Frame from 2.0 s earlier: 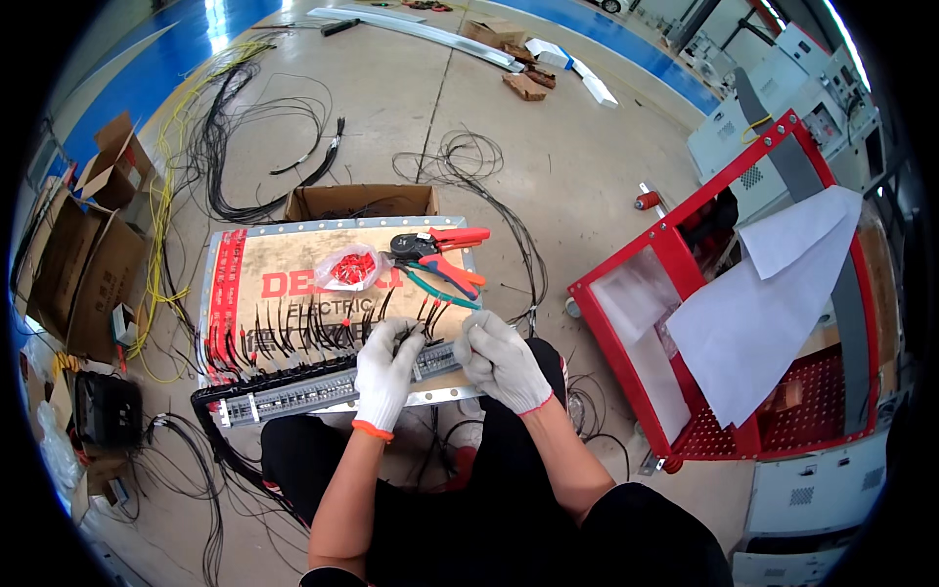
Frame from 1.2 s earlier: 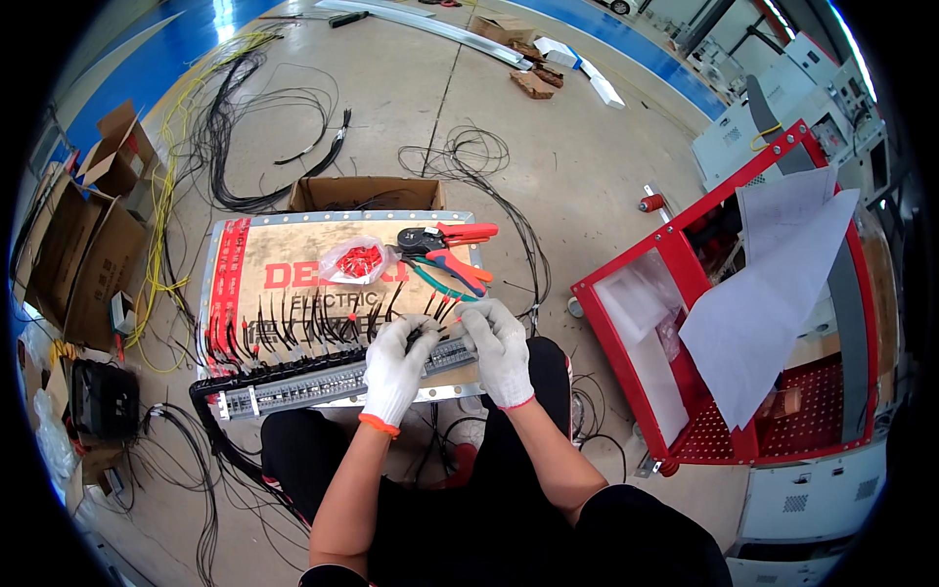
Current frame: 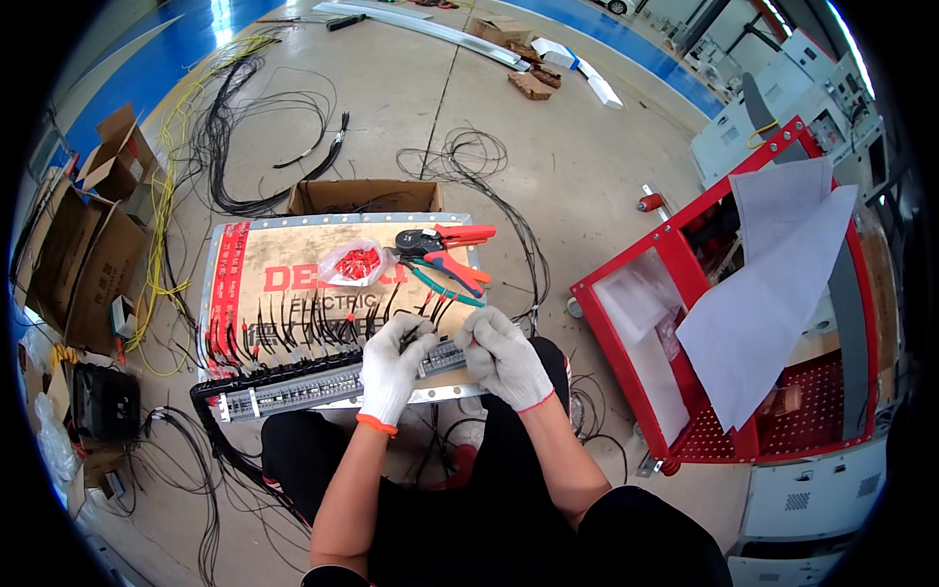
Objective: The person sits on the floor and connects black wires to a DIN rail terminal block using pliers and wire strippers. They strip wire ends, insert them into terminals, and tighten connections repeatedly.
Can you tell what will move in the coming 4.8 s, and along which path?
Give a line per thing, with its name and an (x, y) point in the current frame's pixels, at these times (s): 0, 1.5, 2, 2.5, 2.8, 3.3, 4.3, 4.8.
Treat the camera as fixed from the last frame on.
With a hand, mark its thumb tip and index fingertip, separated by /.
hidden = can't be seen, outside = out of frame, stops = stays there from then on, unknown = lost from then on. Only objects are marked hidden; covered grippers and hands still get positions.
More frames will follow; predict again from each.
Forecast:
right hand: (480, 322)/(471, 326) (461, 314)/(457, 319) (469, 335)/(451, 327) (468, 318)/(458, 330) (469, 317)/(456, 327) (462, 330)/(451, 326) (472, 319)/(458, 318) (461, 321)/(449, 321)

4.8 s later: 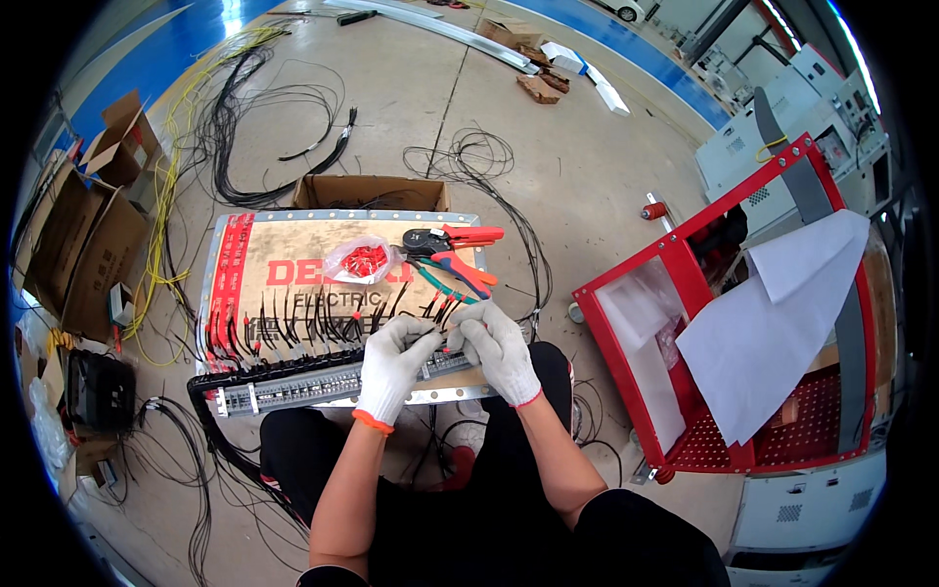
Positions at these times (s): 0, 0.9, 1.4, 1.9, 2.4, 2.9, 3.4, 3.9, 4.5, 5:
bunch of black wire ends: (420, 336) (419, 335) (417, 337) (407, 337) (419, 349) (420, 351) (420, 352) (397, 342) (397, 302) (394, 321)
left hand: (437, 336)/(435, 331) (434, 336)/(432, 333) (434, 335)/(432, 334) (414, 334)/(410, 325) (428, 354)/(429, 348) (430, 354)/(429, 346) (432, 353)/(430, 345) (410, 341)/(405, 326) (404, 304)/(389, 282) (394, 323)/(396, 324)
right hand: (468, 323)/(456, 322) (457, 329)/(441, 317) (477, 319)/(468, 310) (488, 326)/(468, 322) (469, 339)/(454, 334) (466, 332)/(462, 338) (455, 343)/(454, 343) (474, 332)/(458, 333) (475, 330)/(454, 338) (510, 309)/(491, 326)

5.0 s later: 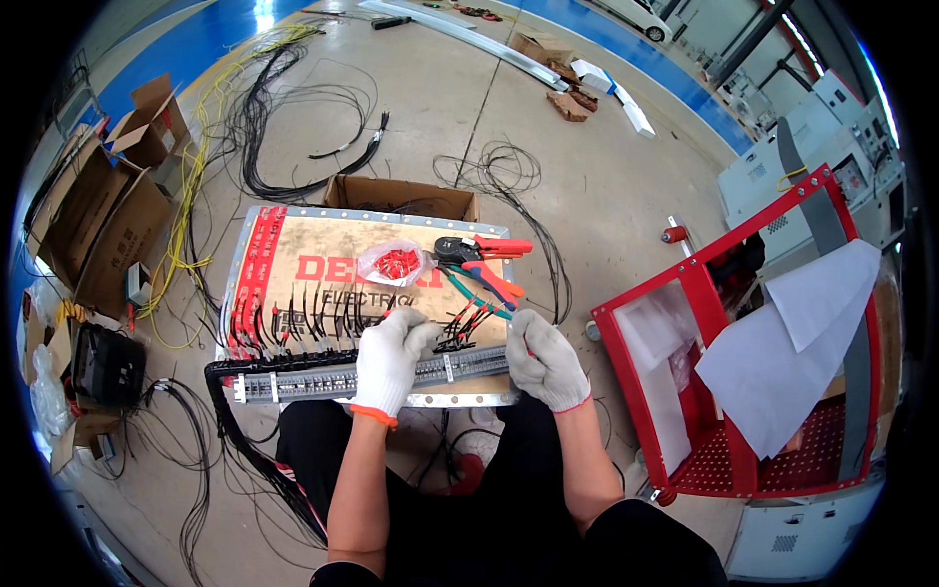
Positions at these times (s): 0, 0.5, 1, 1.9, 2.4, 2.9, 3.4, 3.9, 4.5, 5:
right hand: (537, 319)/(516, 335) (508, 307)/(498, 327) (455, 287)/(457, 281) (487, 238)/(481, 240) (515, 288)/(505, 302) (451, 289)/(445, 285) (457, 298)/(440, 290) (459, 303)/(437, 290) (452, 285)/(432, 280) (450, 298)/(445, 291)

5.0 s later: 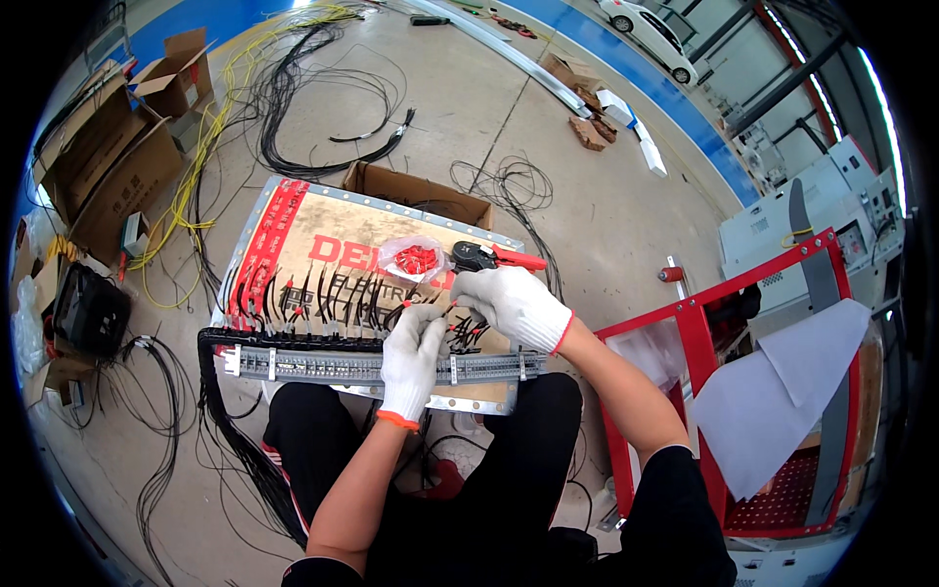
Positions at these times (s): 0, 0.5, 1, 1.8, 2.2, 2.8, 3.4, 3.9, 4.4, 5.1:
bunch of black wire ends: (434, 317) (435, 317) (436, 318) (432, 318) (434, 317) (437, 316) (402, 315) (398, 329) (401, 316) (406, 316)
left hand: (440, 322)/(441, 314) (441, 322)/(442, 314) (442, 322)/(443, 312) (436, 325)/(439, 313) (438, 323)/(437, 314) (439, 327)/(437, 310) (406, 333)/(391, 298) (407, 332)/(405, 322) (411, 322)/(408, 312) (414, 322)/(414, 313)
right hand: (469, 302)/(465, 294) (470, 301)/(464, 293) (473, 300)/(463, 287) (502, 269)/(477, 276) (475, 299)/(472, 285) (473, 293)/(468, 286) (495, 283)/(465, 281) (451, 305)/(456, 316) (436, 292)/(433, 283) (431, 305)/(426, 297)

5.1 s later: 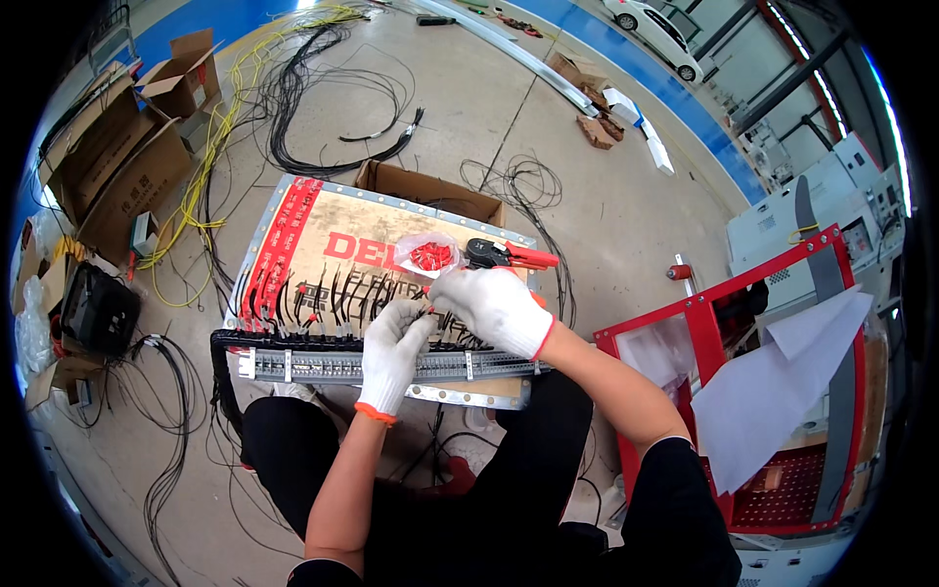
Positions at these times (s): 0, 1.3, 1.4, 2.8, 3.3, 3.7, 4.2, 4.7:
right hand: (446, 302)/(441, 294) (450, 284)/(453, 281) (448, 284)/(452, 280) (503, 237)/(492, 231) (454, 267)/(442, 280) (446, 264)/(431, 278) (441, 287)/(440, 285) (446, 293)/(443, 285)

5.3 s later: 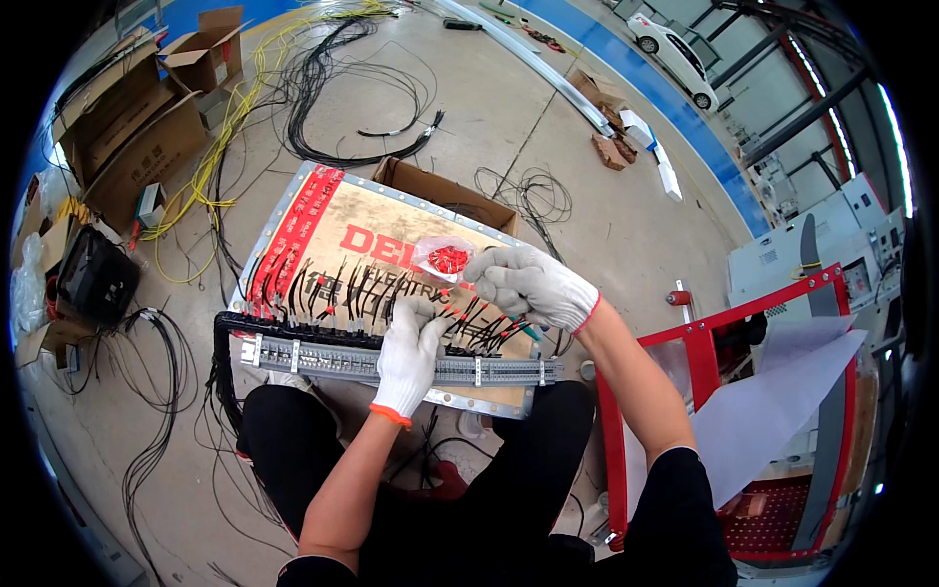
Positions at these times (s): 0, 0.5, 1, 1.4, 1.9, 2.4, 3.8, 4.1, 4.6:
left hand: (439, 319)/(428, 309) (443, 319)/(435, 313) (444, 318)/(436, 313) (444, 318)/(437, 313) (443, 320)/(438, 315) (441, 322)/(436, 313) (447, 329)/(446, 321) stops
right hand: (487, 274)/(468, 280) (464, 276)/(463, 284) (448, 287)/(452, 285) (448, 291)/(453, 287) (447, 301)/(451, 294) (496, 268)/(471, 270) (479, 302)/(472, 294) (484, 311)/(471, 297) (521, 262)/(498, 262)

